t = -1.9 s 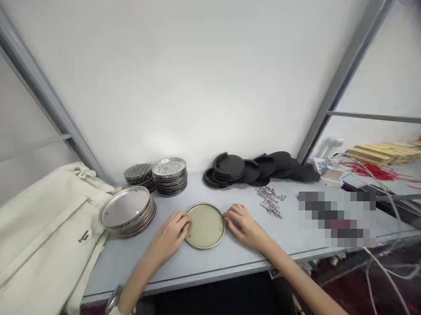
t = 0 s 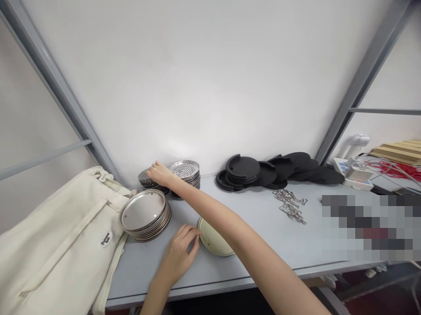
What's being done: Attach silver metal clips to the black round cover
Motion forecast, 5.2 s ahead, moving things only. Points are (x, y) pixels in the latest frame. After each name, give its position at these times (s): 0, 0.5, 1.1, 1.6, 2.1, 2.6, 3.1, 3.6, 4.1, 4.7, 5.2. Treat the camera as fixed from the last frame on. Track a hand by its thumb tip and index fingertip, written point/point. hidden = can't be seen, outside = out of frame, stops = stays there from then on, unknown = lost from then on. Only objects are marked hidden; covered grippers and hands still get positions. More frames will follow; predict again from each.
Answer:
spiked metal insert disc: (147, 176) (142, 155) (236, 231) (228, 233) (223, 225) (224, 227) (224, 230) (225, 232) (226, 233) (228, 235) (233, 236)
left hand: (196, 237)/(203, 237) (196, 237)/(202, 236) (200, 209)/(201, 211) (207, 211)/(209, 214) (215, 218)/(214, 212) (216, 221)/(215, 215) (215, 221)/(214, 216) (217, 224)/(215, 218) (217, 225)/(216, 219) (219, 224)/(218, 220) (209, 206)/(211, 204)
right hand: (151, 174)/(151, 175) (156, 151)/(154, 155) (261, 243)/(249, 242) (254, 244)/(242, 239) (243, 233)/(238, 231) (243, 236)/(237, 235) (247, 230)/(238, 228) (249, 231)/(238, 227) (248, 230)/(238, 228) (239, 259)/(237, 228) (239, 251)/(237, 230)

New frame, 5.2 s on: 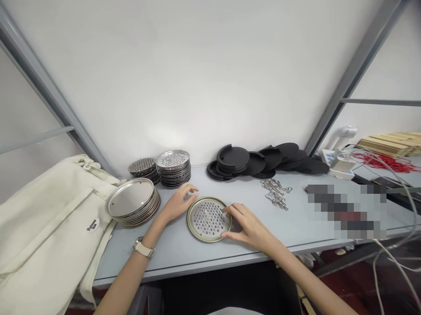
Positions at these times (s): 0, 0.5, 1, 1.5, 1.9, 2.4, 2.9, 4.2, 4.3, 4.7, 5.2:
perforated silver metal lid: (173, 159) (173, 159) (173, 159) (173, 159) (175, 160) (218, 190) (222, 196) (210, 210) (212, 210) (211, 213) (211, 216)
left hand: (197, 194)/(199, 192) (179, 184)/(182, 170) (175, 182)/(177, 169) (176, 182)/(179, 167) (176, 183)/(184, 167) (201, 205)/(215, 194) (214, 212)/(224, 197) (200, 198)/(200, 196) (200, 200)/(201, 198) (198, 200)/(199, 208) (199, 201)/(200, 206)
right hand: (223, 235)/(223, 216) (226, 224)/(224, 222) (228, 222)/(224, 221) (228, 221)/(224, 221) (228, 221)/(224, 221) (231, 211)/(236, 189) (238, 206)/(233, 206) (226, 227)/(226, 197) (226, 227)/(226, 195) (226, 233)/(225, 198) (226, 239)/(225, 200)

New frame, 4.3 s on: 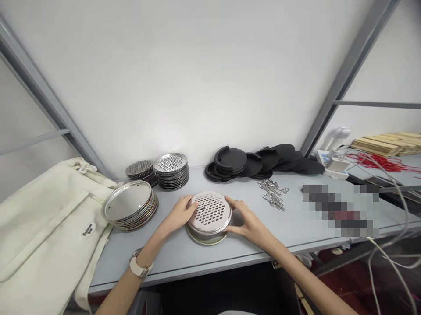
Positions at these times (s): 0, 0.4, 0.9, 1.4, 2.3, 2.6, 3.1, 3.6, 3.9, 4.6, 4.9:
perforated silver metal lid: (210, 212) (209, 215) (209, 218) stops
left hand: (198, 202)/(199, 200) (196, 202)/(197, 211) (197, 203)/(198, 208) (197, 205)/(197, 210) (205, 211)/(205, 199) (212, 243)/(210, 200) unknown
right hand: (224, 229)/(224, 197) (224, 235)/(223, 200) (224, 241)/(222, 202) (224, 240)/(222, 203) (224, 231)/(219, 214) (225, 228)/(218, 216) (225, 225)/(218, 217) (226, 223)/(217, 216) (226, 222)/(217, 217) (223, 245)/(220, 210) (223, 237)/(222, 213)

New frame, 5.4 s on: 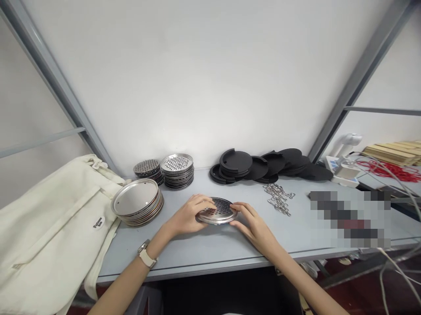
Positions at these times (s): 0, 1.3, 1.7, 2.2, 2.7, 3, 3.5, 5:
perforated silver metal lid: (216, 210) (211, 199) (205, 190) (205, 191) (216, 204) (219, 212) (233, 205) (221, 226)
black round plastic cover: (236, 161) (236, 160) (235, 156) (213, 224) (211, 235) (211, 235) (213, 228) (204, 231)
left hand: (211, 221)/(217, 209) (204, 206)/(213, 201) (197, 200)/(204, 193) (199, 204)/(208, 198) (206, 210)/(216, 203) (209, 219)/(223, 218) (209, 222)/(202, 197) (195, 232)/(201, 217)
right hand: (232, 223)/(230, 209) (233, 170)/(230, 167) (233, 170)/(228, 166) (222, 245)/(214, 239) (233, 219)/(231, 231) (240, 209)/(234, 220) (250, 205)/(248, 208) (236, 256)/(226, 215)

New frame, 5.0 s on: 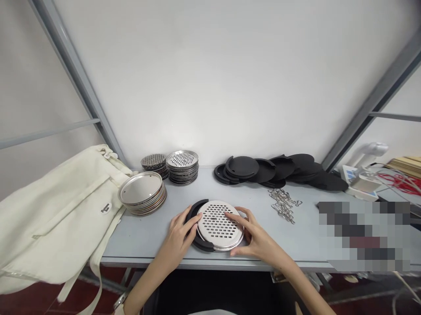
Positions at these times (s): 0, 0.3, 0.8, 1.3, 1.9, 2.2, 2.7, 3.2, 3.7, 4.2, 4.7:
black round plastic cover: (203, 227) (203, 228) (204, 227) (205, 228) (206, 229) (208, 230) (203, 217) (201, 217) (206, 218) (209, 221) (209, 221)
left hand: (194, 227)/(201, 214) (195, 228)/(201, 213) (196, 229)/(201, 213) (198, 229)/(200, 208) (199, 237)/(195, 210) (195, 235)/(195, 214) (184, 220)/(182, 211) (187, 208)/(184, 218) (194, 207)/(188, 214) (211, 191)/(211, 196) (214, 189)/(215, 193)
right hand: (232, 255)/(227, 215) (229, 253)/(224, 215) (219, 254)/(218, 215) (214, 255)/(215, 216) (217, 255)/(223, 212) (224, 243)/(228, 215) (246, 221)/(241, 207) (297, 198)/(293, 197) (283, 196)/(288, 200) (282, 195)/(286, 199) (281, 192)/(282, 194)

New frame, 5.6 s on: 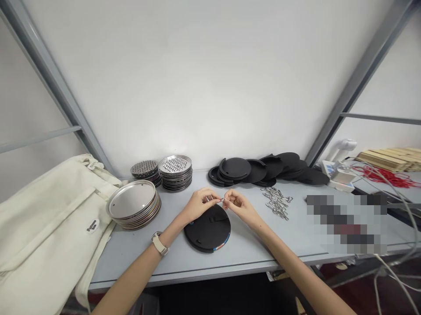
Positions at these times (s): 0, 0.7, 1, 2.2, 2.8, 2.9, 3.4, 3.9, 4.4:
silver metal clip: (222, 200) (221, 203) (219, 206) (228, 209) (229, 213) stops
left hand: (220, 200)/(221, 201) (222, 200)/(222, 196) (221, 199)/(221, 199) (225, 222)/(226, 206) (226, 222)/(235, 209) stops
right hand: (225, 200)/(227, 203) (224, 199)/(222, 202) (223, 202)/(221, 205) (233, 213)/(236, 221) (231, 218)/(234, 226) (231, 217)/(234, 226) (230, 217)/(232, 227) (230, 216)/(227, 224) (230, 217)/(231, 227)

